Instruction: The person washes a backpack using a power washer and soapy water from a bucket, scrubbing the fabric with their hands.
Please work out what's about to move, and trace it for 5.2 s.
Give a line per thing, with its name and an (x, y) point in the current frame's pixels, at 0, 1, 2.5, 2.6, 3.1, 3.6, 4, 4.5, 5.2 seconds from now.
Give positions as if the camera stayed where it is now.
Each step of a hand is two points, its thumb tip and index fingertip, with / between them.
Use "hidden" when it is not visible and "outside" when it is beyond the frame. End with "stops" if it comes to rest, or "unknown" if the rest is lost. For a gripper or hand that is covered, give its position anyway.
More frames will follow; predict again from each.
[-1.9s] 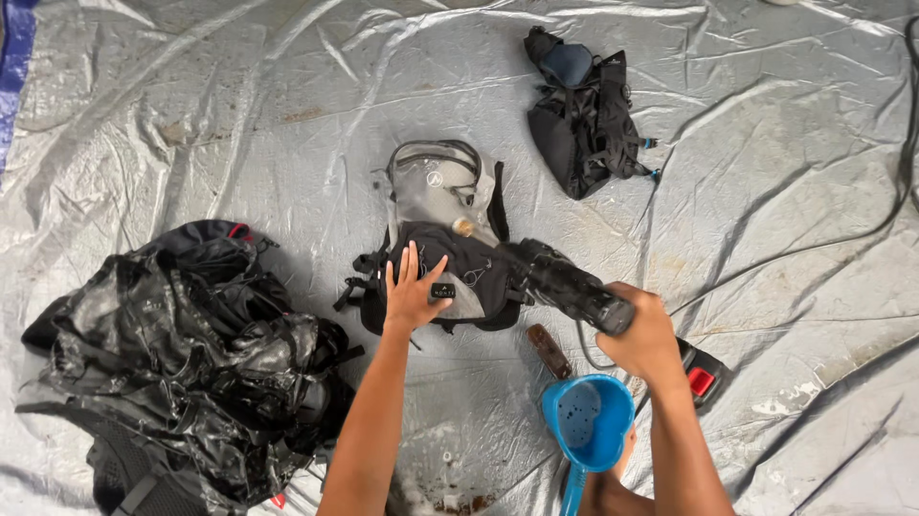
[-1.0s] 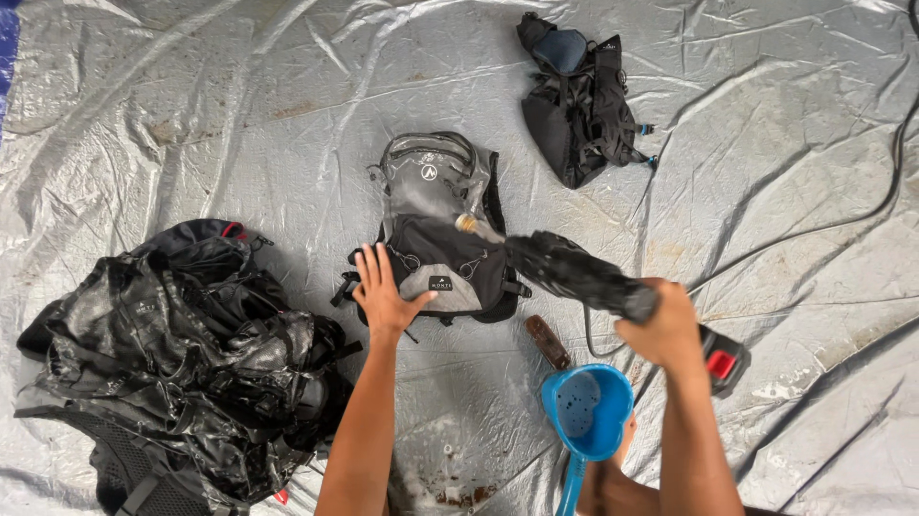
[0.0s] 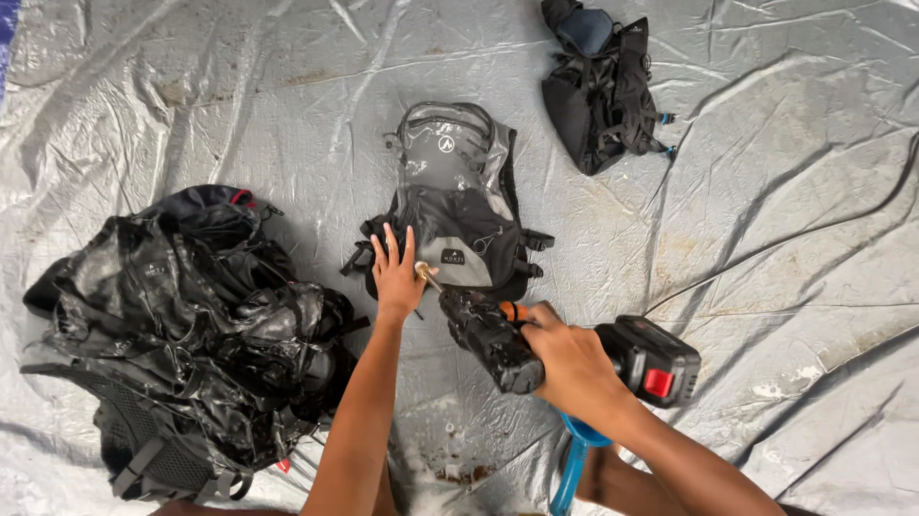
black cordless power washer gun: (510, 351) (615, 306) (682, 282) (684, 283) (631, 296) (543, 294) (516, 278) (541, 258) (610, 231)
left hand: (441, 273)/(413, 228) (441, 253)/(411, 211) (437, 254)/(414, 214) (437, 255)/(413, 214) (445, 262)/(421, 226) (441, 274)/(395, 235) (423, 262)/(383, 228) (427, 269)/(400, 230) (424, 270)/(398, 231)
right hand: (540, 384)/(527, 356) (633, 355)/(632, 312) (700, 320)/(707, 302) (701, 322)/(706, 314) (642, 333)/(647, 307) (556, 327)/(549, 296) (542, 317)/(532, 288) (549, 297)/(558, 268) (610, 271)/(629, 258)

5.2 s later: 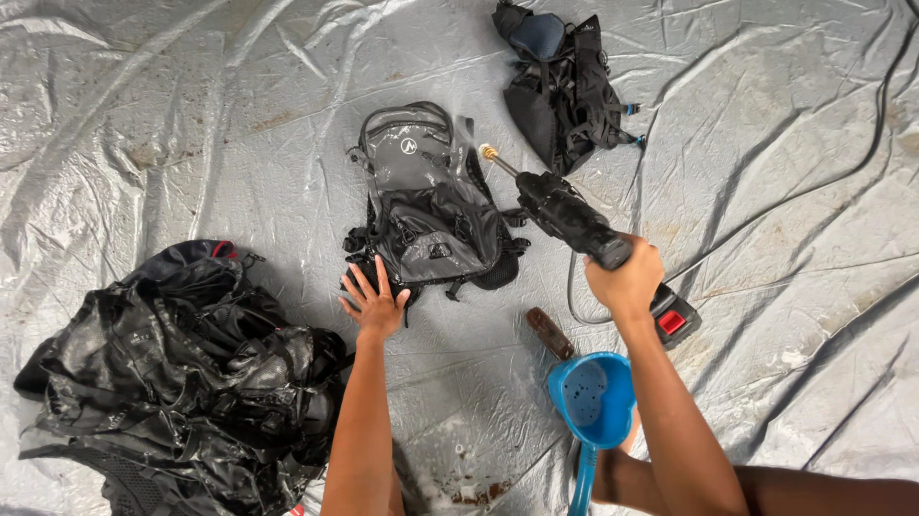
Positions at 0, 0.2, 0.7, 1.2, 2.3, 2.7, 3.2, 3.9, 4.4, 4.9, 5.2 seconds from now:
black cordless power washer gun: (586, 232) (579, 243) (564, 256) (654, 226) (588, 272) stops
small grey and black backpack: (425, 198) (425, 198) (425, 198) (425, 198) (427, 234) (432, 253) (440, 277) (433, 284) (434, 292) (441, 290) (443, 289)
brown scrub brush: (550, 333) (550, 333) (550, 333) (550, 333) (548, 325) (544, 307) (591, 397) (547, 332) (576, 344) (432, 341) (411, 297)
blue heart-shaped water scoop: (593, 398) (593, 398) (593, 398) (593, 398) (593, 398) (593, 398) (593, 398) (563, 324) (570, 349) (568, 340) (568, 340)
left hand: (411, 295)/(380, 260) (413, 293)/(381, 260) (415, 292)/(406, 252) (413, 291)/(405, 252) (424, 321)/(404, 301) (453, 346)/(464, 323) (455, 426)/(459, 360) (466, 420)/(441, 380) (470, 394)/(449, 340) (474, 395)/(414, 333) (472, 398)/(416, 338)
right hand: (592, 271)/(609, 256) (595, 282)/(604, 269) (580, 279)/(577, 261) (669, 274)/(672, 252) (530, 339)/(556, 321) (545, 329)/(544, 312) (602, 422)/(603, 400) (549, 338)/(552, 338) (571, 372)/(579, 344) (431, 360)/(413, 331) (420, 310)/(385, 297)

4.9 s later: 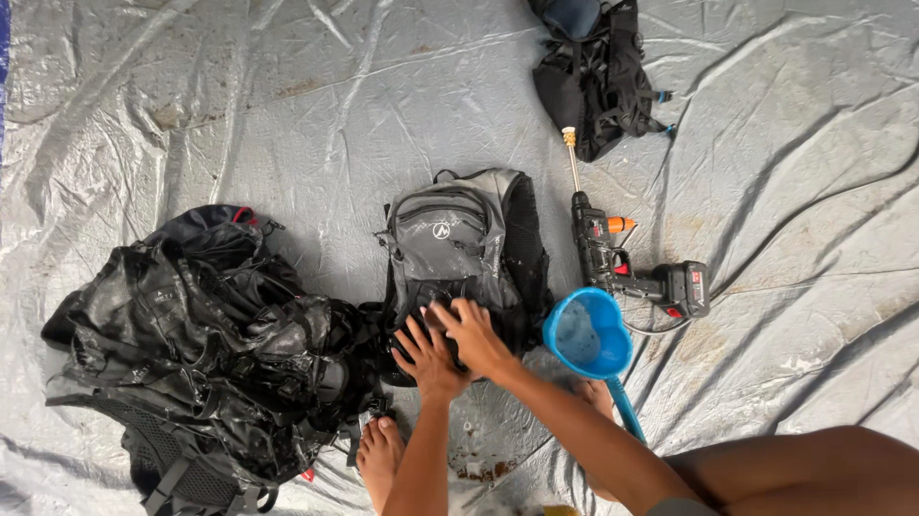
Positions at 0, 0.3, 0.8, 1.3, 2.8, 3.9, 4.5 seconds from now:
brown scrub brush: (451, 322) (433, 280) (427, 225) (415, 229) (473, 259) (487, 281) (510, 248)
right hand: (445, 341)/(429, 311) (436, 291)/(403, 275) (428, 230)/(393, 207) (414, 244)/(383, 217) (483, 279)/(469, 253) (474, 301)/(478, 271) (490, 255)/(511, 228)

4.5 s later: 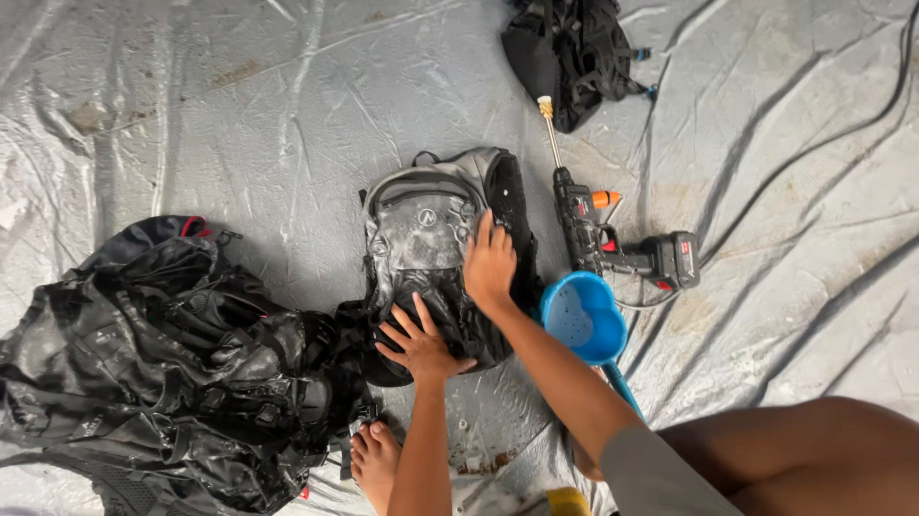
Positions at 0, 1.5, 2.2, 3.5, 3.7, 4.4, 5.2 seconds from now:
brown scrub brush: (491, 234) hidden hidden hidden (379, 227) (428, 202) (453, 222)
left hand: (472, 371)/(414, 304) (461, 292)/(434, 245) (466, 303)/(435, 244) (467, 298)/(436, 239) (457, 300)/(435, 268) (450, 299)/(428, 247) (473, 302)/(432, 242)
right hand: (470, 241)/(490, 211) (461, 227)/(475, 194) (431, 188)/(441, 154) (431, 217)/(423, 181) (373, 226)/(367, 196) (424, 214)/(413, 178) (443, 231)/(442, 201)

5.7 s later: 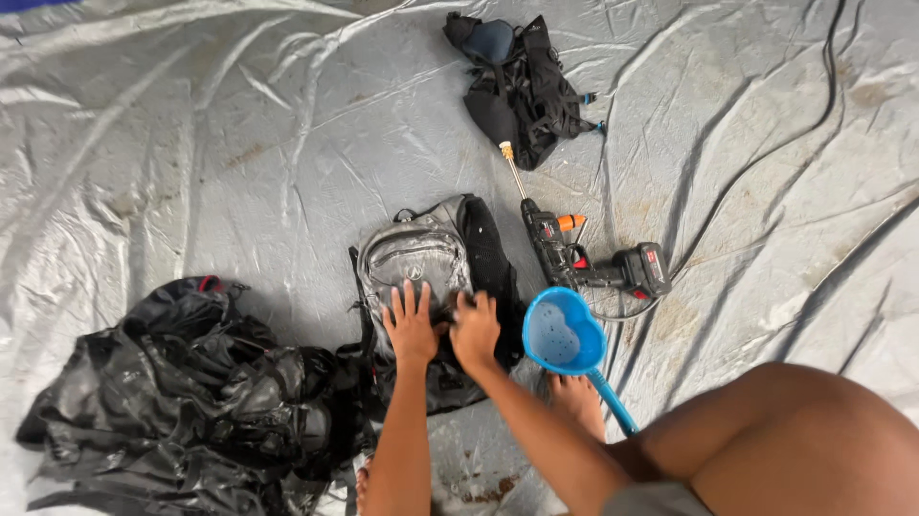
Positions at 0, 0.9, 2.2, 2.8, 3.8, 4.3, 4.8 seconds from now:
brown scrub brush: (458, 310) (466, 296) (465, 316) (482, 338) (545, 314) (540, 323) (526, 288)
left hand: (451, 329)/(428, 283) (439, 391)/(437, 320) (446, 387)/(434, 314) (447, 379)/(424, 316) (450, 382)/(418, 315) (452, 378)/(418, 309) (448, 365)/(423, 293)
right hand: (445, 324)/(457, 295) (461, 310)/(451, 275) (456, 350)/(462, 308) (477, 359)/(474, 333) (548, 325)/(546, 318) (540, 333)/(544, 328) (523, 316)/(522, 292)

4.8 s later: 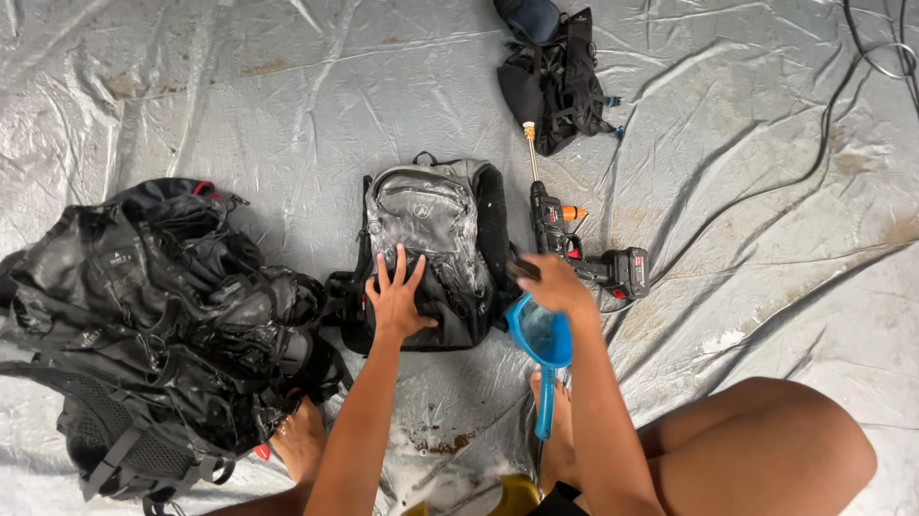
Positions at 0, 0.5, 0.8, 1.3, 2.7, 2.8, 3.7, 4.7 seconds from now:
small grey and black backpack: (428, 255) (432, 247) (428, 232) (433, 236) (435, 238) (435, 235) stops
brown scrub brush: (527, 271) (402, 272) (372, 269) (381, 258) (422, 273) (405, 299) (437, 299) (464, 318)
left hand: (436, 332)/(426, 258) (432, 321)/(409, 291) (425, 317)/(404, 281) (428, 319)/(410, 281) (404, 256)/(418, 248) (415, 273)/(420, 247) (388, 270)/(419, 233) (418, 330)/(434, 263)
right hand: (520, 296)/(522, 275) (397, 293)/(369, 277) (373, 283)/(343, 274) (375, 226)/(356, 212) (410, 281)/(419, 256) (383, 310)/(389, 285) (426, 304)/(423, 294) (457, 329)/(445, 313)

